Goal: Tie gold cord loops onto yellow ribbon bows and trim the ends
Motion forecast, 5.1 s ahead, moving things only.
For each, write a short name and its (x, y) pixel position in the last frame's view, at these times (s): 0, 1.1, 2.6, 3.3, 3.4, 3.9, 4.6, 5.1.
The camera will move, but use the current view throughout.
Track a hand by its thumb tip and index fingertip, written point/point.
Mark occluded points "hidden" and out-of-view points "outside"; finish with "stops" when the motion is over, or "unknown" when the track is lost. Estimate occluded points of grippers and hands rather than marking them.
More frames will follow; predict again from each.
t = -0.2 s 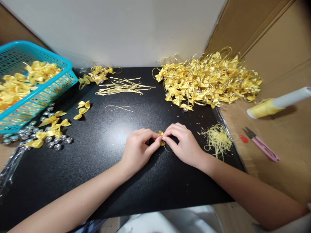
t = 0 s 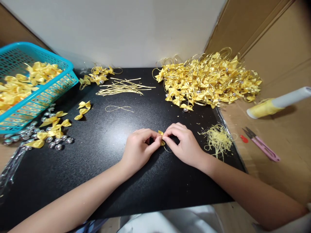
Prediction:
left hand: (161, 137)/(161, 142) (161, 137)/(161, 142) (160, 142)/(161, 140) (163, 143)/(164, 143) (162, 143)/(163, 143) (160, 142)/(162, 147) (162, 137)/(167, 136) (162, 140)/(163, 141)

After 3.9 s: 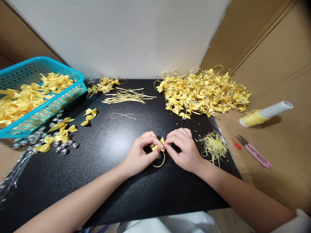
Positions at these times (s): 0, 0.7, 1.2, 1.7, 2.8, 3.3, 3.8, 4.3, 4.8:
left hand: (160, 148)/(162, 152) (162, 143)/(167, 142) (162, 146)/(164, 147) (162, 144)/(162, 147) (160, 146)/(161, 149) stops

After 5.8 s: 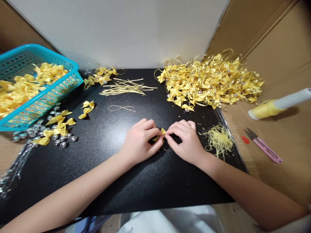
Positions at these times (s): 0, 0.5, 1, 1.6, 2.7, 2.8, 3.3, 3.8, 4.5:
left hand: (163, 137)/(161, 139) (162, 136)/(160, 139) (162, 137)/(159, 139) (163, 137)/(159, 140) (163, 134)/(161, 137) (164, 134)/(162, 137) (163, 134)/(162, 137) (164, 134)/(164, 134) (162, 134)/(161, 136)

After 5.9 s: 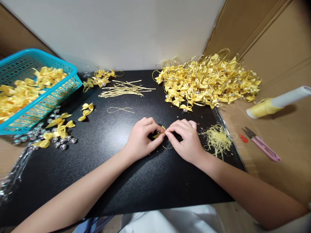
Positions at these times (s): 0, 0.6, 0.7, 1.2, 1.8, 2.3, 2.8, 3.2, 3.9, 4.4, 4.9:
pink thread snips: (261, 144) (261, 144) (261, 144) (261, 144) (261, 144) (261, 144) (274, 142) (241, 144) (192, 134) (184, 136) (180, 136)
left hand: (164, 134)/(164, 134) (163, 134)/(164, 134) (162, 134)/(163, 136) (163, 136)/(163, 136) (163, 135)/(162, 138) (164, 135)/(162, 139) (163, 136)/(163, 139) (160, 134)/(162, 136) (165, 140)/(166, 141) (164, 137)/(164, 140) (165, 135)/(164, 139)
right hand: (167, 131)/(167, 136) (168, 130)/(167, 136) (168, 130)/(167, 136) (168, 130)/(167, 136) (172, 128)/(171, 134) (251, 129)/(252, 127) (273, 146)/(276, 146) (237, 145)/(233, 139) (190, 137)/(196, 136) (181, 139)/(188, 138) (177, 139)/(183, 139)

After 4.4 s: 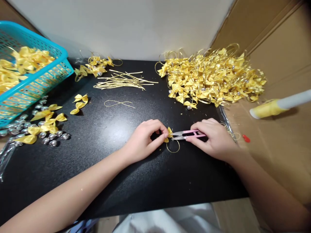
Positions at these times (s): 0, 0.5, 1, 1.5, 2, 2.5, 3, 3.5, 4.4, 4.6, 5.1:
pink thread snips: (189, 135) (185, 135) (196, 132) (220, 147) (283, 142) (187, 136) (204, 136) (191, 120) (185, 121) stops
left hand: (168, 135)/(167, 138) (169, 133)/(167, 137) (168, 131)/(166, 136) (179, 151)/(177, 156) (168, 134)/(166, 132) (167, 136)/(164, 136) (171, 140)/(170, 135) (168, 135)/(163, 133) (168, 139)/(169, 140) (167, 138)/(170, 139) (170, 140)/(173, 142)
right hand: (185, 137)/(191, 136) (181, 138)/(187, 137) (192, 133)/(201, 136) (182, 146)/(201, 156) (256, 133)/(271, 148) (175, 139)/(187, 144) (177, 137)/(200, 143) (193, 122)/(195, 119) (175, 139)/(177, 139) (176, 139)/(178, 140) (176, 138)/(176, 141)

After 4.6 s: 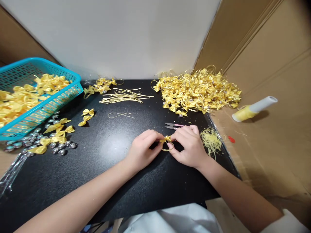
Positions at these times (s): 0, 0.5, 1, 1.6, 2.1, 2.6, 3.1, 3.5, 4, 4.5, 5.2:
pink thread snips: (177, 126) (177, 126) (177, 126) (177, 126) (177, 126) (177, 126) (179, 127) (179, 127) (180, 137) (180, 139) (179, 141)
left hand: (162, 142)/(165, 143) (165, 143)/(167, 145) (166, 142)/(162, 140) (162, 140)/(161, 148) (163, 138)/(160, 150) (164, 140)/(161, 151) (162, 137)/(161, 144) (164, 142)/(161, 145) (162, 139)/(160, 144) (162, 140)/(161, 146) (163, 141)/(164, 146)
right hand: (170, 142)/(172, 143) (170, 141)/(171, 144) (172, 140)/(175, 148) (170, 139)/(170, 148) (171, 139)/(172, 149) (169, 141)/(174, 151) (177, 132)/(177, 130) (179, 127)/(181, 126) (180, 139)/(180, 135) (179, 140)/(179, 136) (179, 141)/(180, 139)

